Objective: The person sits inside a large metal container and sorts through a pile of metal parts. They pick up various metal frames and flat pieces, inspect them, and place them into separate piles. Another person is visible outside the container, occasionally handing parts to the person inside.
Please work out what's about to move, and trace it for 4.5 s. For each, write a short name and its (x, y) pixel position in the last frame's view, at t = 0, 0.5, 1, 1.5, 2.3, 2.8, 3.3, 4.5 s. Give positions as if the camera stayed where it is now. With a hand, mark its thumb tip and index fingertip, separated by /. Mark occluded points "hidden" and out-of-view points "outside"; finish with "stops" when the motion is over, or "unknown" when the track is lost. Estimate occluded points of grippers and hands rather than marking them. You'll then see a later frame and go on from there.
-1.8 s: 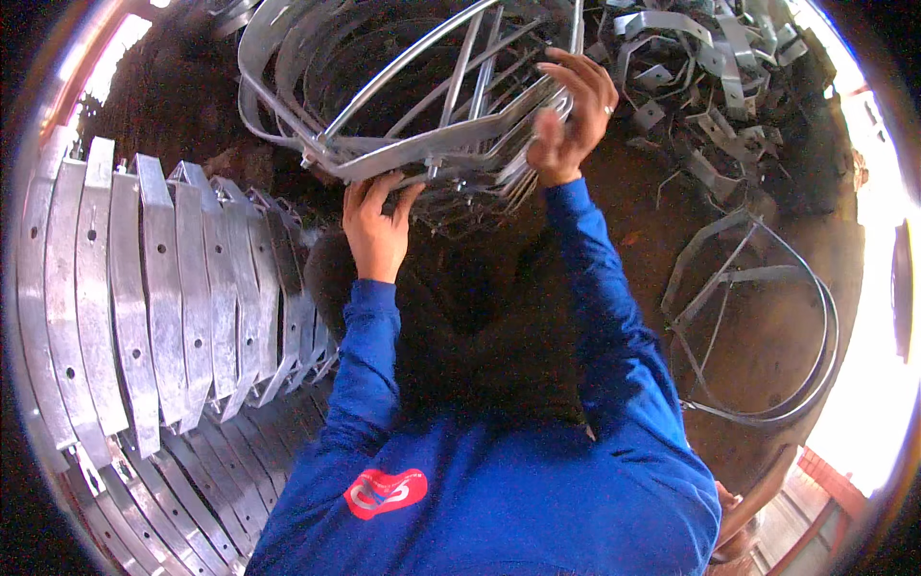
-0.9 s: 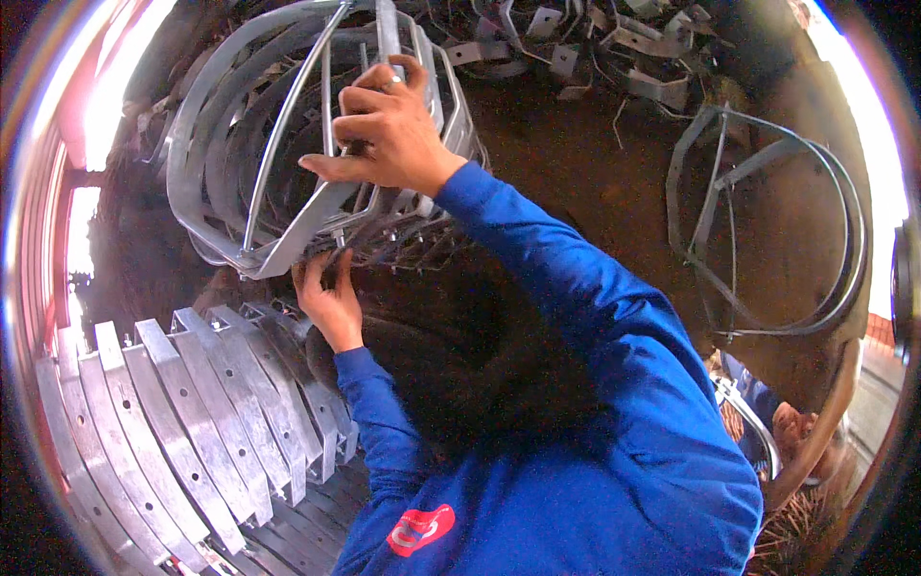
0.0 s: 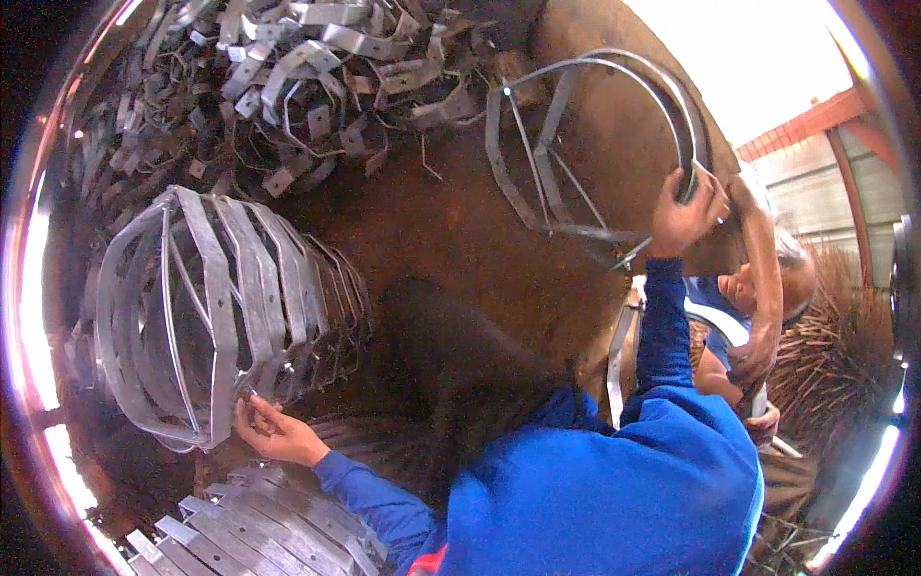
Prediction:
D-shaped metal frame with crossbar: (593, 156) (586, 154) (579, 160) (563, 182) (541, 206) (522, 293) (554, 278) (398, 205)
left hand: (253, 398)/(245, 400) (268, 401)/(256, 408) (284, 449)/(253, 463) (306, 428)/(272, 433) (428, 339)/(403, 312) (526, 278)/(529, 214) (561, 219)/(566, 204) (157, 338)/(127, 310)
right hand: (680, 170)/(701, 164) (700, 127)/(704, 101) (673, 122)/(676, 96) (637, 174)/(636, 142) (575, 231)/(602, 209) (568, 238)/(583, 217) (646, 322)/(678, 299) (643, 157)/(637, 140)

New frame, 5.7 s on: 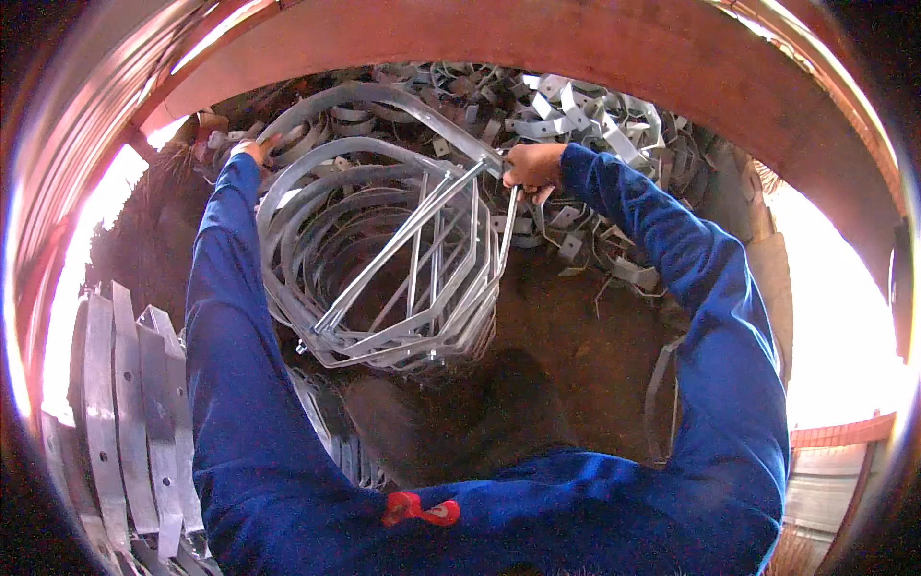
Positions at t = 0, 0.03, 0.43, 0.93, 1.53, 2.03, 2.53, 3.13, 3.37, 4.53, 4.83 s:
D-shaped metal frame with crossbar: (381, 223) (386, 222) (389, 230) (361, 236) (360, 233) (363, 223) stops
D-shaped metal frame with crossbar: (669, 396) (669, 396) (669, 396) (669, 396) (669, 396) (669, 396) (716, 388) (658, 394) (646, 398) (487, 339) (413, 255)
left hand: (295, 138)/(274, 148) (286, 137)/(261, 149) (277, 175)/(259, 190) (250, 211)/(250, 240) (254, 218)/(246, 242) (318, 251)/(327, 232) (520, 431)/(520, 414) (598, 372)/(591, 313) (598, 358)/(592, 310) (391, 271)/(382, 264) (284, 194)/(268, 205)
right hand: (512, 186)/(523, 192) (503, 185)/(515, 190) (498, 157)/(491, 155) (448, 149)/(443, 148) (438, 142)/(444, 139) (675, 374)/(676, 385) (769, 365)/(785, 377) (737, 384)/(725, 363) (737, 400)/(744, 381) (623, 344)/(618, 339) (564, 228)/(567, 229)

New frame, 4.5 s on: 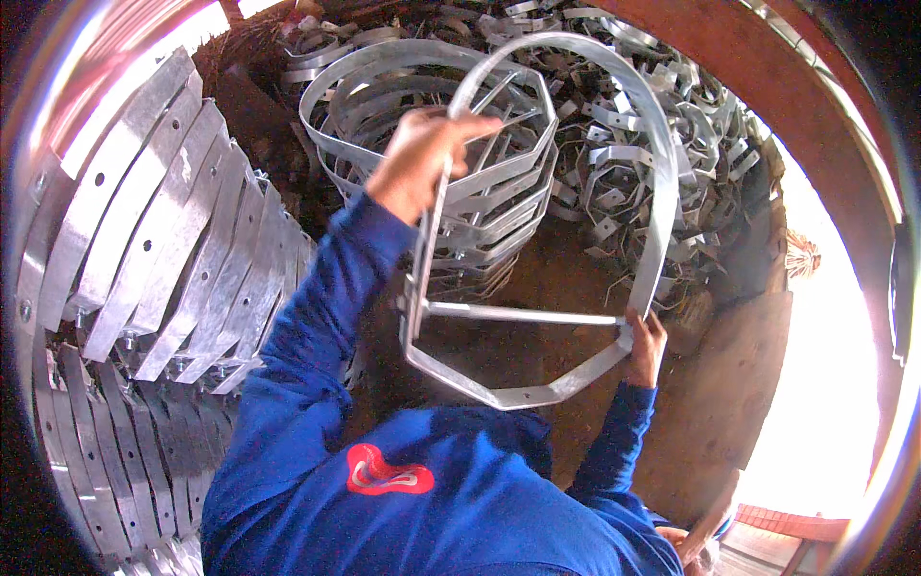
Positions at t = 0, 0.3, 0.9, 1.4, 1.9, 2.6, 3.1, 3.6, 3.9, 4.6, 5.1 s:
D-shaped metal frame with crossbar: (540, 230) (489, 148) (442, 98) (442, 110) (428, 118) (446, 102) stops
left hand: (490, 128)/(479, 124) (395, 54)/(376, 57) (345, 60)/(340, 67) (339, 79)/(341, 83) (332, 96)/(333, 94) (469, 111)/(457, 91) (510, 161)/(502, 115) (542, 158)/(520, 124) (599, 227)/(598, 190) (655, 467)/(668, 461) (613, 459)/(629, 450)
right hand: (636, 311)/(631, 308) (622, 183)/(622, 187) (547, 77)/(550, 80) (539, 82)/(543, 77) (526, 75)/(530, 73) (597, 271)/(592, 275) (549, 489)/(547, 496) (584, 573)/outside (464, 513)/(454, 517) outside outside

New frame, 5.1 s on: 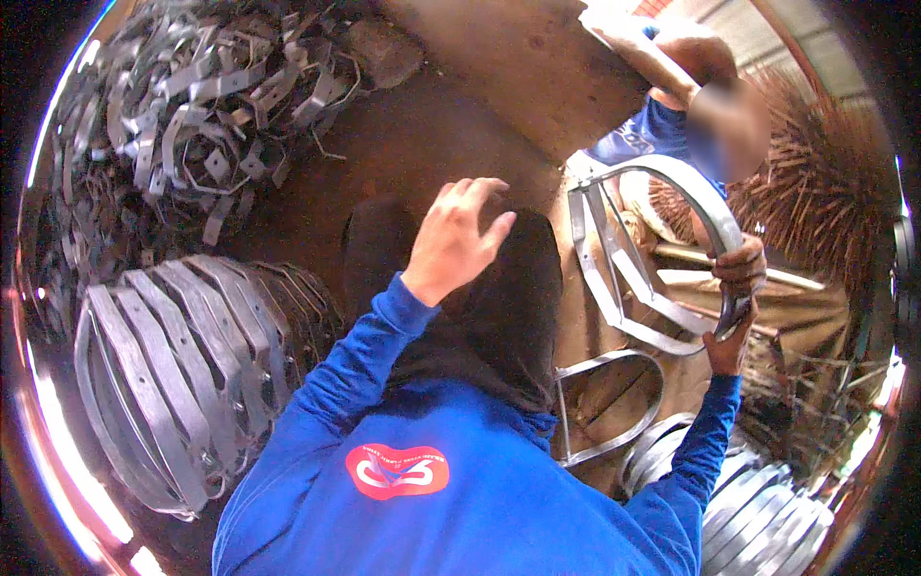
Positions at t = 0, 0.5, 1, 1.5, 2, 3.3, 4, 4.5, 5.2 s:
pair of stacked D-shaped metal frames: (655, 252) (626, 230) (562, 225) (501, 210) (452, 212) (396, 193) stops
D-shaped metal frame with crossbar: (604, 406) (604, 406) (604, 406) (604, 406) (604, 406) (604, 406) (604, 406) (610, 410) (657, 451)
left hand: (508, 217)/(500, 189) (347, 259)/(323, 239) (312, 322)/(288, 316) (303, 407)/(282, 411) (293, 436)/(276, 443) (280, 360)/(268, 362) (353, 174)/(334, 153) (510, 175)/(512, 138) (632, 393)/(627, 373)
right hand: (708, 329)/(748, 296) (681, 296)/(711, 237) (604, 227)/(590, 157) (487, 191)/(438, 160) (455, 171)/(392, 155) (472, 234)/(468, 216) (542, 395)/(542, 407) (564, 400)/(551, 394) (582, 415)/(579, 420)

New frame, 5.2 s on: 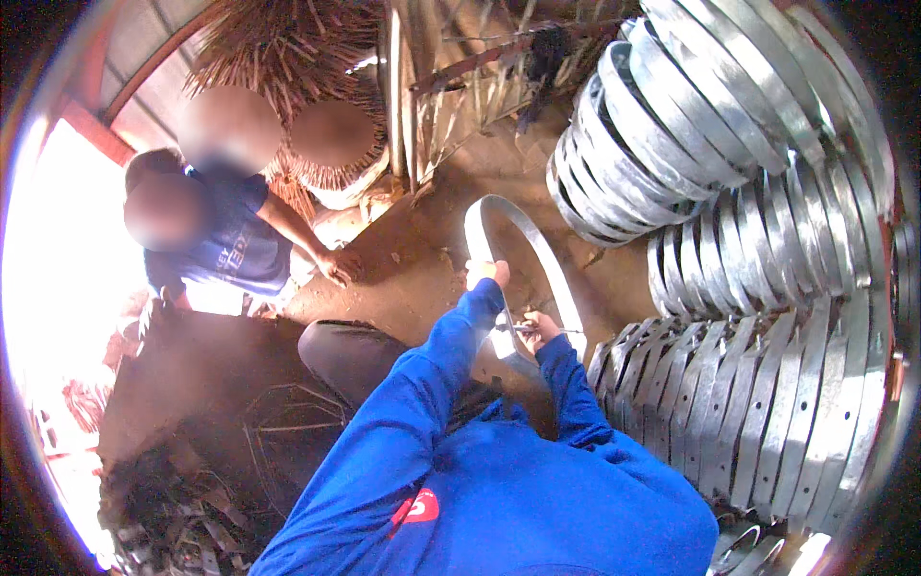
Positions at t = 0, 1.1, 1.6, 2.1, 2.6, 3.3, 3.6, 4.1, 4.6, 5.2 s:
D-shaped metal frame with crossbar: (525, 285) (267, 336) (275, 575) outside outside outside outside outside outside outside
left hand: (503, 262)/(482, 264) (368, 419)/(349, 430) (321, 572)/outside outside outside outside unknown
right hand: (527, 313)/(532, 318) (357, 300)/(356, 291) (281, 499)/(274, 489) outside outside (267, 523)/(269, 525) outside outside outside outside

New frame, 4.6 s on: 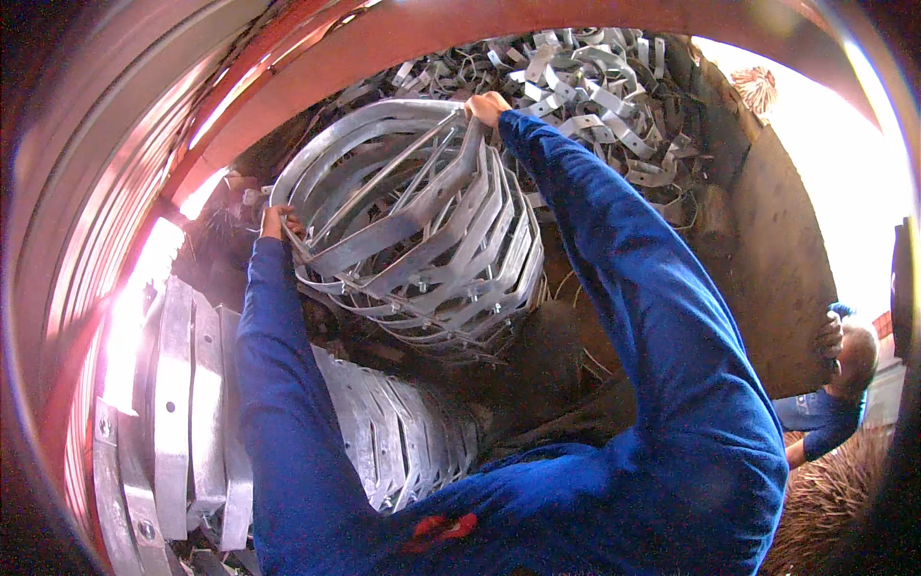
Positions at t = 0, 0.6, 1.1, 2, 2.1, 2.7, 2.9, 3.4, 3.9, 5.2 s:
pair of stacked D-shaped metal frames: (578, 328) (578, 328) (578, 328) (578, 328) (578, 328) (578, 328) (578, 328) (643, 317) (628, 325) (671, 308)
left hand: (287, 205)/(288, 209) (294, 263)/(301, 272) (308, 243)/(319, 250) (330, 224)/(302, 225) (362, 222)/(336, 214) (564, 329)/(549, 327) (570, 352)/(540, 341) (578, 367)/(560, 364) (568, 371)/(551, 362) (626, 304)/(619, 284)
right hand: (462, 115)/(465, 117) (416, 107)/(417, 106) (435, 105)/(433, 107) (472, 75)/(474, 75) (502, 85)/(503, 86) (692, 377)/(707, 372) (676, 366)/(686, 355) (663, 359)/(654, 338) (649, 381)/(653, 353) (651, 375)/(656, 360)

